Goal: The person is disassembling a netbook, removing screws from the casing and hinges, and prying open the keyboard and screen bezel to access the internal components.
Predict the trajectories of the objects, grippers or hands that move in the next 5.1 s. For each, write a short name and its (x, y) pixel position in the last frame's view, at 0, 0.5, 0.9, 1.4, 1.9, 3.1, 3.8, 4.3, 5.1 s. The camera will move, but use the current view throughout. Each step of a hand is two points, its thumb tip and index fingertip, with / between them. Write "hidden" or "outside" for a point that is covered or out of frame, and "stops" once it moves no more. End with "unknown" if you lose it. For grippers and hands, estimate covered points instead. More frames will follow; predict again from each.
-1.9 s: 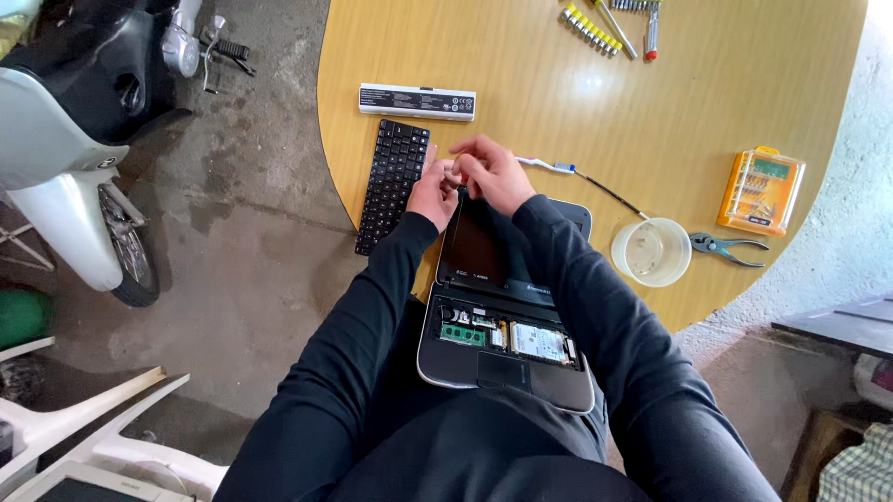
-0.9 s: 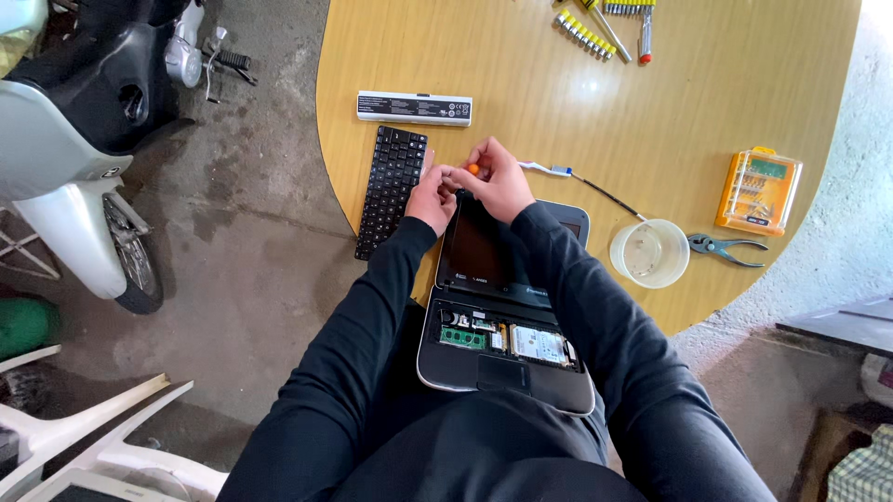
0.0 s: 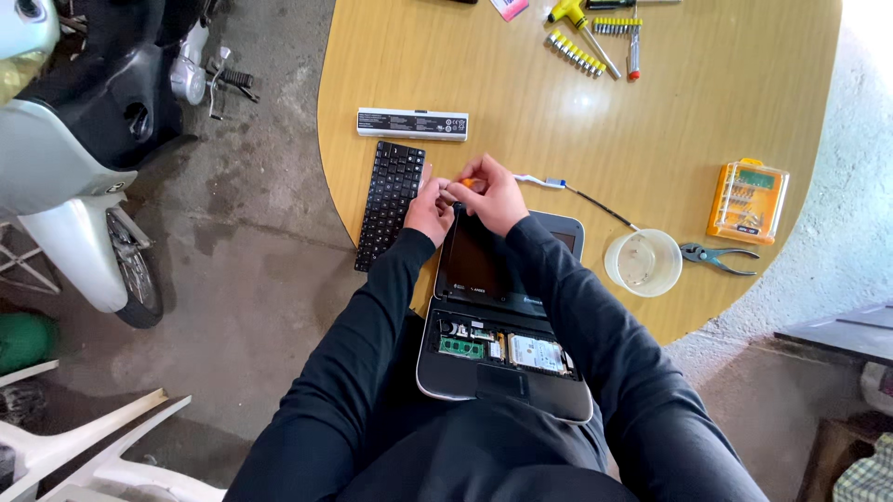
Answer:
orange-handled screwdriver: (467, 184) (458, 182) (456, 181) (469, 178) (486, 186) (556, 281) (665, 258) (495, 270) (471, 273)
left hand: (448, 207)/(452, 190) (450, 206)/(450, 190) (444, 188)/(438, 195) (447, 210)/(456, 190) (469, 214)/(469, 210) (521, 280)/(536, 269) (435, 250)/(440, 251) (434, 276)/(430, 270) (445, 283)/(439, 267)
right hand: (453, 185)/(462, 171) (447, 188)/(455, 178) (445, 186)/(447, 174) (474, 167)/(460, 157) (492, 170)/(483, 161) (555, 284)/(562, 279) (647, 262)/(664, 268) (482, 278)/(481, 270) (461, 280)/(463, 271)

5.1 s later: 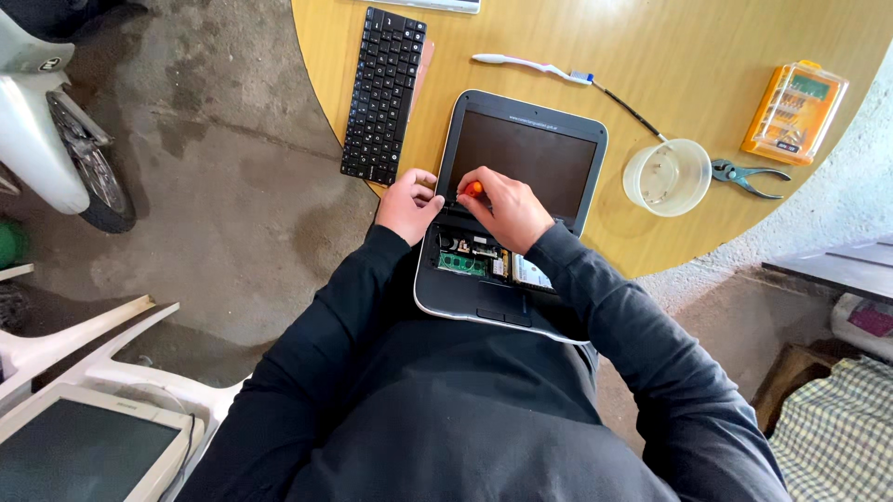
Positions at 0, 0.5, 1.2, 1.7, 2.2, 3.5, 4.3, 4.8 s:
orange-handled screwdriver: (472, 190) (471, 190) (461, 193) hidden hidden (449, 203) hidden hidden
left hand: (441, 200)/(434, 182) (441, 200)/(433, 181) (441, 199)/(433, 182) (441, 201)/(432, 182) (431, 203)/(433, 174) (451, 220)/(452, 146) (452, 211)/(455, 151) (455, 211)/(455, 151)
right hand: (460, 197)/(463, 187) (461, 197)/(463, 187) (458, 198)/(458, 183) (451, 200)/(435, 194) (452, 191)/(440, 187) (440, 209)/(428, 191) (436, 208)/(429, 202) (440, 201)/(428, 197)

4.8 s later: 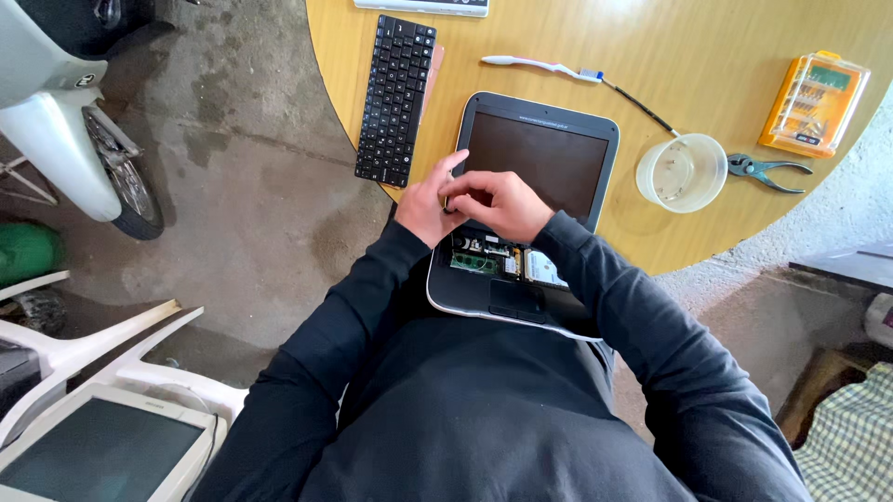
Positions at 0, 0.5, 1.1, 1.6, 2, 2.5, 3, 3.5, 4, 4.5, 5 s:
orange-handled screwdriver: hidden (466, 201) (487, 179) (486, 180) (483, 183) (467, 187) (472, 187) (473, 189) (477, 177) (503, 186) (515, 202)
left hand: (467, 211)/(466, 152) (465, 214)/(465, 160) (462, 206)/(460, 205) (459, 210)/(460, 199) (459, 211)/(460, 201) (462, 205)/(457, 202) (460, 206)/(450, 205) (458, 206)/(453, 203) (460, 206)/(460, 201) (466, 194)/(463, 197) (471, 195)/(471, 195)
right hand: (451, 201)/(439, 197) (447, 215)/(449, 200) (471, 184)/(470, 180) (470, 183)/(473, 181) (469, 186)/(471, 184) (468, 194)/(454, 173) (470, 194)/(457, 174) (454, 200)/(462, 180) (475, 181)/(461, 166) (500, 181)/(488, 167) (510, 182)/(497, 170)

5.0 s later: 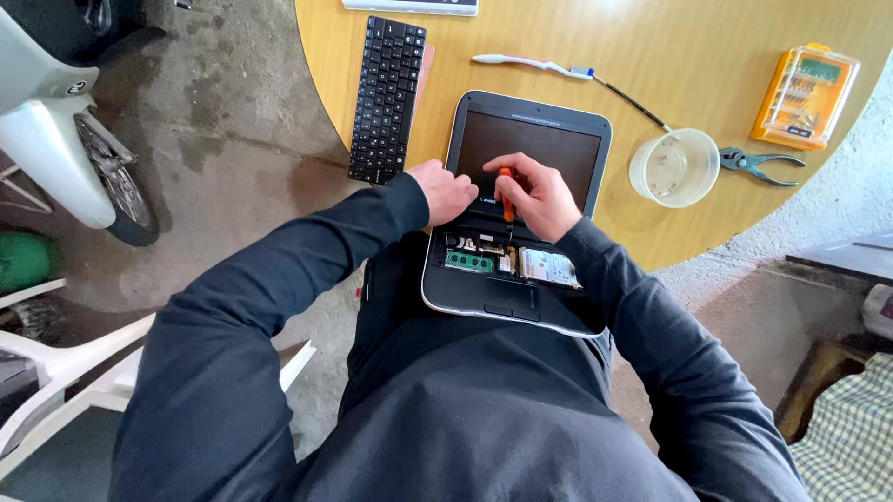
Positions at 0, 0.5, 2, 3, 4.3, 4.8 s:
orange-handled screwdriver: (507, 199) (524, 186) (626, 234) (582, 266) (599, 135) (602, 133)
black netbook with exposed components: (518, 215) (518, 215) (518, 215) (509, 245) stops
left hand: (464, 194)/(464, 194) (481, 173)/(484, 179) (436, 193)/(432, 175) (429, 239)/(431, 201) (541, 154)/(546, 149) (541, 152)/(545, 150)
right hand: (500, 179)/(487, 168) (497, 193)/(497, 175) (609, 230)/(611, 221) (565, 261)/(572, 265) (585, 140)/(605, 125) (587, 136)/(608, 124)

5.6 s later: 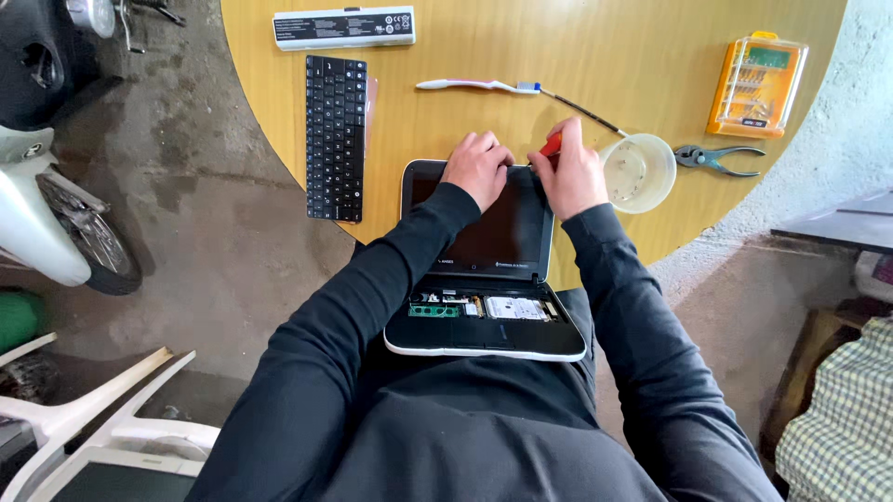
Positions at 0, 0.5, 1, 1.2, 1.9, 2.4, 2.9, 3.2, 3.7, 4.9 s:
orange-handled screwdriver: (550, 148) (549, 154) (550, 131) (552, 126) (549, 140) (549, 127) (539, 116) (547, 125) (550, 140) (557, 128)
left hand: (503, 170)/(507, 166) (503, 169)/(506, 165) (502, 171)/(505, 166) (501, 166)/(505, 166) (503, 171)/(505, 165) (503, 171)/(507, 167) (506, 184)/(512, 171) (516, 189)/(520, 172) (513, 188)/(516, 173) (454, 189)/(463, 158)
right hand: (533, 154)/(553, 141) (526, 156)/(547, 149) (528, 144)/(550, 123) (537, 141)/(554, 124) (529, 153)/(551, 137) (525, 143)/(551, 117) (514, 146)/(533, 122) (522, 144)/(539, 122) (532, 158)/(549, 137) (536, 140)/(549, 118)

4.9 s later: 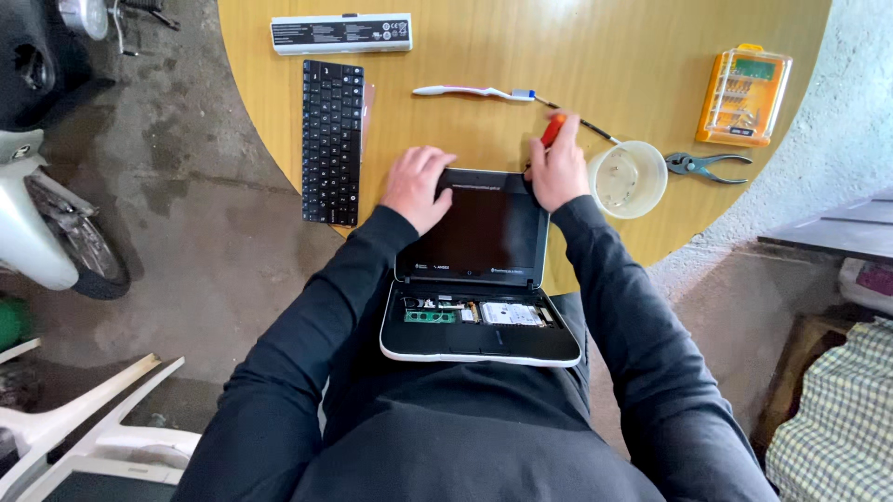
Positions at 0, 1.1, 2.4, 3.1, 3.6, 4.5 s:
orange-handled screwdriver: (550, 134) (470, 138) (451, 130) (445, 144) (440, 142) (425, 168)
left hand: (448, 194)/(458, 162) (425, 192)/(420, 169) (430, 201)/(431, 180) (413, 197)/(411, 168) (405, 195)/(405, 168) (404, 199)/(405, 171)
right hand: (529, 146)/(542, 125) (449, 154)/(461, 143) (428, 164)/(452, 148) (429, 154)/(437, 145) (420, 157)/(431, 148) (410, 181)/(421, 170)

